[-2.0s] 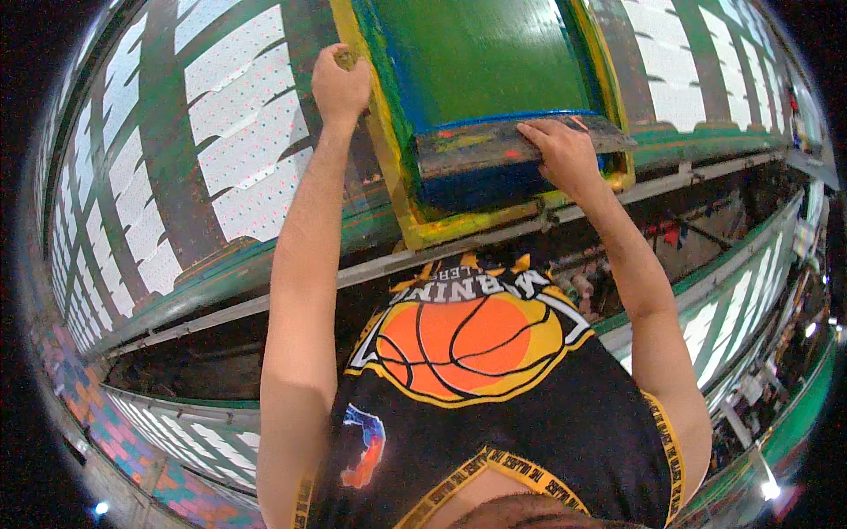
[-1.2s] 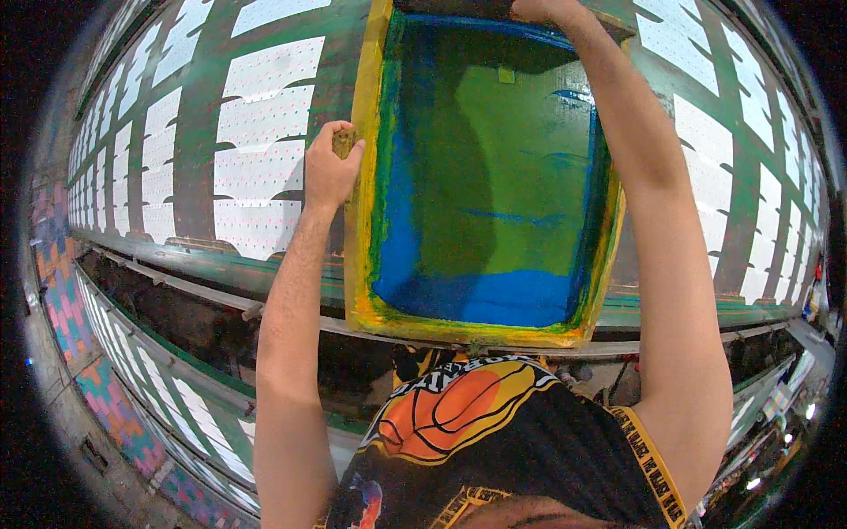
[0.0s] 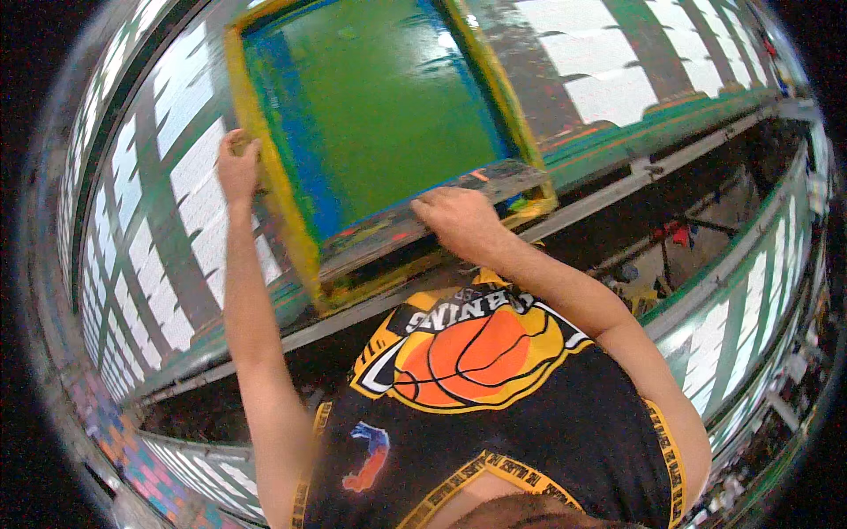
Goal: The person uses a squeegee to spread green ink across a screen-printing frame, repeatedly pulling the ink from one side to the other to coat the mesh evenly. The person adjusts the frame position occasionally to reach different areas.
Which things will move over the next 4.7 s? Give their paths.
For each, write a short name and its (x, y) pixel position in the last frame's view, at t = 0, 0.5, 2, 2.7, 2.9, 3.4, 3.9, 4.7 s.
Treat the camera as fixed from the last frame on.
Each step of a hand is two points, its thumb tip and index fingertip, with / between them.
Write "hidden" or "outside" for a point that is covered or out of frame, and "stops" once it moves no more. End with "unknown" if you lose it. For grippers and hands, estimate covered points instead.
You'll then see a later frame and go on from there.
yellow screen-printing frame with green mesh: (381, 122) (515, 71) (561, 63) (557, 74) (555, 71) (542, 65) (614, 46) (651, 60)
paint-stained flat squeegee: (434, 214) (593, 155) outside (525, 6) (579, 85) (614, 138) (678, 114) (704, 114)
left hand: (257, 140)/(242, 132) (409, 59)/(387, 50) (466, 64)/(447, 57) (458, 64)/(440, 58) (458, 62)/(438, 55) (447, 49)/(425, 38) (559, 10)/outside (611, 31)/(595, 19)
right hand: (439, 220)/(425, 205) (592, 159)/(581, 142) outside (538, 4)/(536, 3) (588, 82)/(586, 80) (616, 145)/(612, 139) (677, 115)/(676, 112) (707, 117)/(705, 113)

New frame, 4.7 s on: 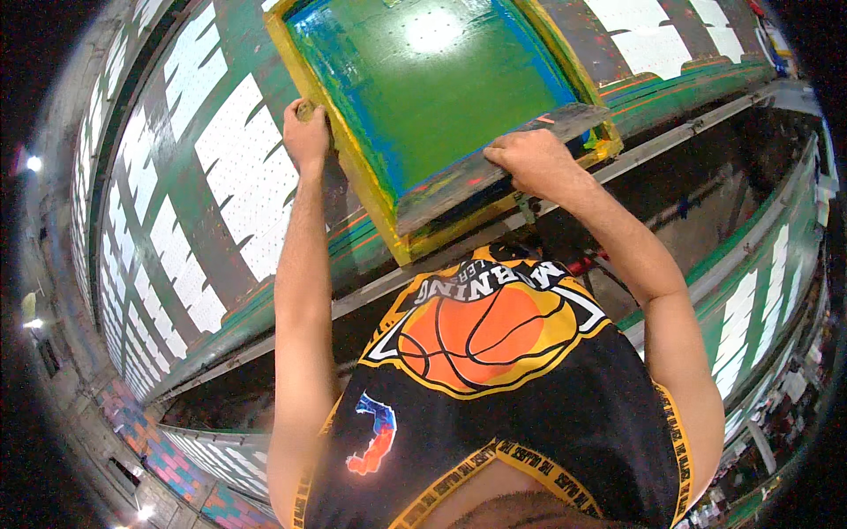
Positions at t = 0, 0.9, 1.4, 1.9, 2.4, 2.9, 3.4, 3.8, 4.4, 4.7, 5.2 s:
yellow screen-printing frame with green mesh: (430, 90) (436, 85) (430, 86) (430, 91) (434, 86) (496, 59) (526, 62) (568, 57) (600, 41) (603, 38) (605, 49)
paint-stained flat squeegee: (500, 165) outside outside (477, 151) (504, 171) (586, 133) (605, 131) (631, 133) (583, 2) outside outside
left hand: (320, 107)/(300, 102) (324, 122)/(307, 120) (320, 127)/(303, 126) (323, 118)/(305, 116) (308, 108)/(291, 101) (371, 51)/(344, 48) (410, 45)/(384, 40) (455, 36)/(429, 30) (506, 33)/(482, 25) (515, 38)/(494, 32) (512, 40)/(491, 34)
right hand: (508, 168)/(504, 162) outside outside (505, 138)/(483, 135) (518, 176)/(504, 167) (586, 134)/(583, 126) (607, 130)/(605, 123) (651, 137)/(632, 118) (598, 6)/outside outside outside

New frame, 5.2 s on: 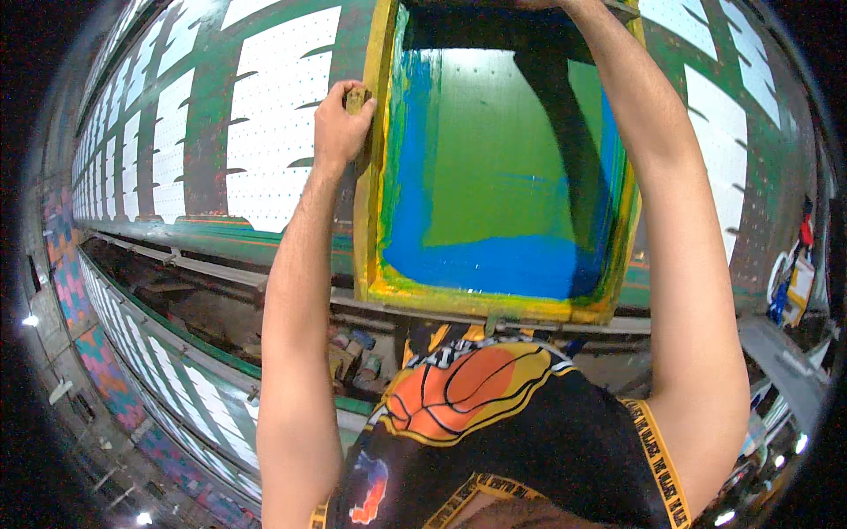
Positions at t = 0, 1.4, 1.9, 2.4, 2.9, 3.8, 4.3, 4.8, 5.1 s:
yellow screen-printing frame with green mesh: (503, 148) (627, 160) (658, 188) (669, 208) (669, 199) (653, 208) (658, 200) (659, 190) (652, 182)
paint-stained flat squeegee: (516, 4) (642, 289) (667, 294) (661, 297) (686, 129) (673, 102) (649, 288) (646, 298) (629, 306)
left hand: (374, 100)/(360, 88) (541, 84)/(520, 59) (605, 118)/(589, 94) (609, 132)/(594, 109) (604, 127)/(587, 120) (589, 131)/(568, 121) (594, 122)/(575, 107) (595, 131)/(575, 109) (582, 131)/(562, 110)
right hand: outside (643, 289)/(645, 282) (671, 296)/(673, 287) (673, 308)/(672, 283) (694, 139)/(688, 125) (684, 104)/(682, 97) (665, 297)/(656, 279) (663, 310)/(654, 290) (659, 319)/(661, 294)

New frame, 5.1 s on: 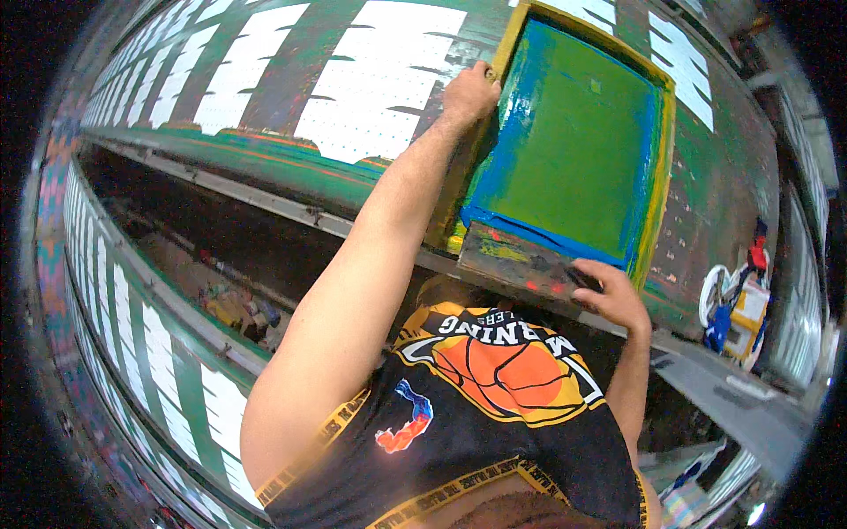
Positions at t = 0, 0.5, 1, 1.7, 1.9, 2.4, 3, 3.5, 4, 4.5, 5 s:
yellow screen-printing frame with green mesh: (574, 143) (516, 135) (388, 137) (267, 306) (331, 343) (390, 346) (405, 337) (362, 314) (320, 321) (325, 324) (340, 329)
paint-stained flat squeegee: (545, 271) (478, 262) (467, 255) (371, 224) (405, 236) (410, 237) (440, 226) (386, 224) (333, 228) (323, 276) (307, 426)
left hand: (498, 84)/(485, 70) (430, 59)/(416, 48) (279, 130)/(256, 130) (290, 429)/(293, 439) (390, 476)/(400, 490) (471, 446)/(484, 459) (490, 438)/(505, 451) (436, 427)/(449, 442) (382, 418)/(394, 432) (401, 417)/(409, 417) (436, 408)/(440, 405)
right hand: (584, 291)/(586, 261) (600, 238)/(607, 235) (545, 124)/(549, 117) (248, 168)/(237, 169) (250, 230)/(240, 231) (285, 280)/(276, 284) (309, 266)/(296, 275) (371, 180)/(382, 221) (308, 212)/(313, 239) (310, 252)/(314, 288) (301, 421)/(301, 424)

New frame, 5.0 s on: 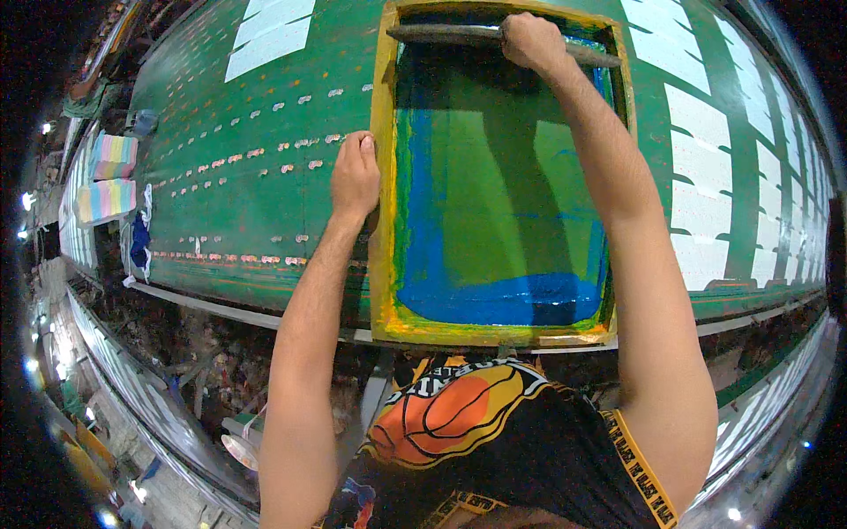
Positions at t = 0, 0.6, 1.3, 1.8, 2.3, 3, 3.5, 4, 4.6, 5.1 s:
yellow screen-printing frame with green mesh: (503, 172) (504, 171) (501, 176) (499, 160) (549, 143) (648, 185) (657, 194) (665, 188) (659, 185) (657, 183)
paint-stained flat squeegee: (506, 37) (509, 24) (517, 188) (508, 275) (567, 281) (674, 293) (672, 287) (679, 169) (656, 55) (663, 126)
left hand: (369, 137)/(370, 135) (365, 141)/(363, 137) (372, 117)/(369, 114) (395, 121)/(375, 102) (436, 83)/(417, 56) (597, 126)/(579, 99) (602, 131)/(583, 105) (606, 128)/(586, 117) (588, 139)/(573, 131) (587, 135)/(571, 126)
right hand: (515, 41)/(515, 36) (518, 27)/(520, 25) (526, 192)/(527, 187) (517, 287)/(514, 276) (569, 282)/(572, 274) (676, 290)/(677, 286) (686, 295)/(679, 276) (687, 179)/(682, 164) (666, 63)/(666, 58) (670, 135)/(667, 128)

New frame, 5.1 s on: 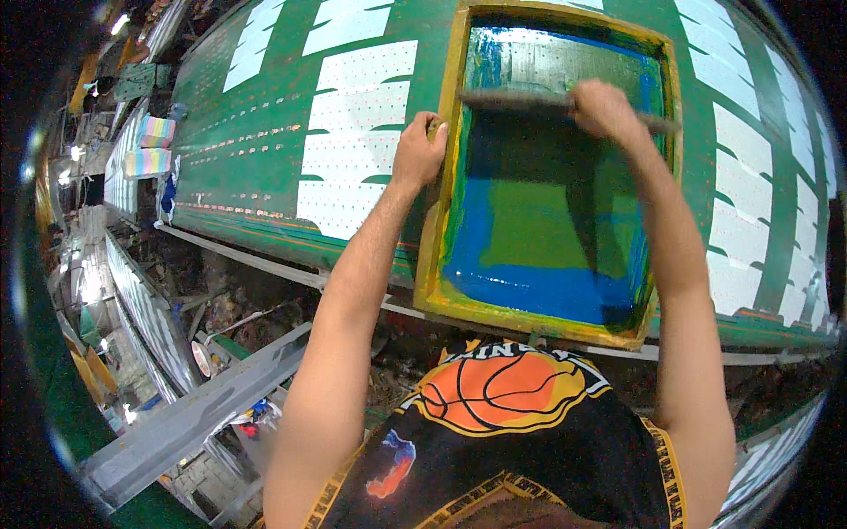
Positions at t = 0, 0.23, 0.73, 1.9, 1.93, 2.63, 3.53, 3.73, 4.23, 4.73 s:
yellow screen-printing frame with green mesh: (556, 172) (560, 166) (556, 157) (724, 216) (723, 216) (730, 222) (721, 224) (719, 227) (716, 231) (708, 228)
paint-stained flat squeegee: (572, 106) (560, 239) (546, 286) (713, 320) (714, 320) (717, 307) (721, 84) (726, 102) (718, 292) (712, 324)
left hand: (445, 125)/(435, 119) (450, 121)/(437, 115) (439, 102)/(427, 83) (669, 168)/(658, 147) (669, 170)/(657, 149) (680, 163)/(665, 149) (666, 166)/(654, 161) (665, 164)/(651, 157) (669, 155)/(652, 144) (664, 159)/(644, 134)
right hand: (582, 115)/(581, 107) (581, 254)/(565, 236) (550, 300)/(549, 277) (717, 333)/(718, 311) (719, 334)/(718, 311) (729, 323)/(727, 298) (729, 89)/(729, 84) (733, 109)/(733, 105) (728, 300)/(722, 286) (720, 335)/(715, 316)

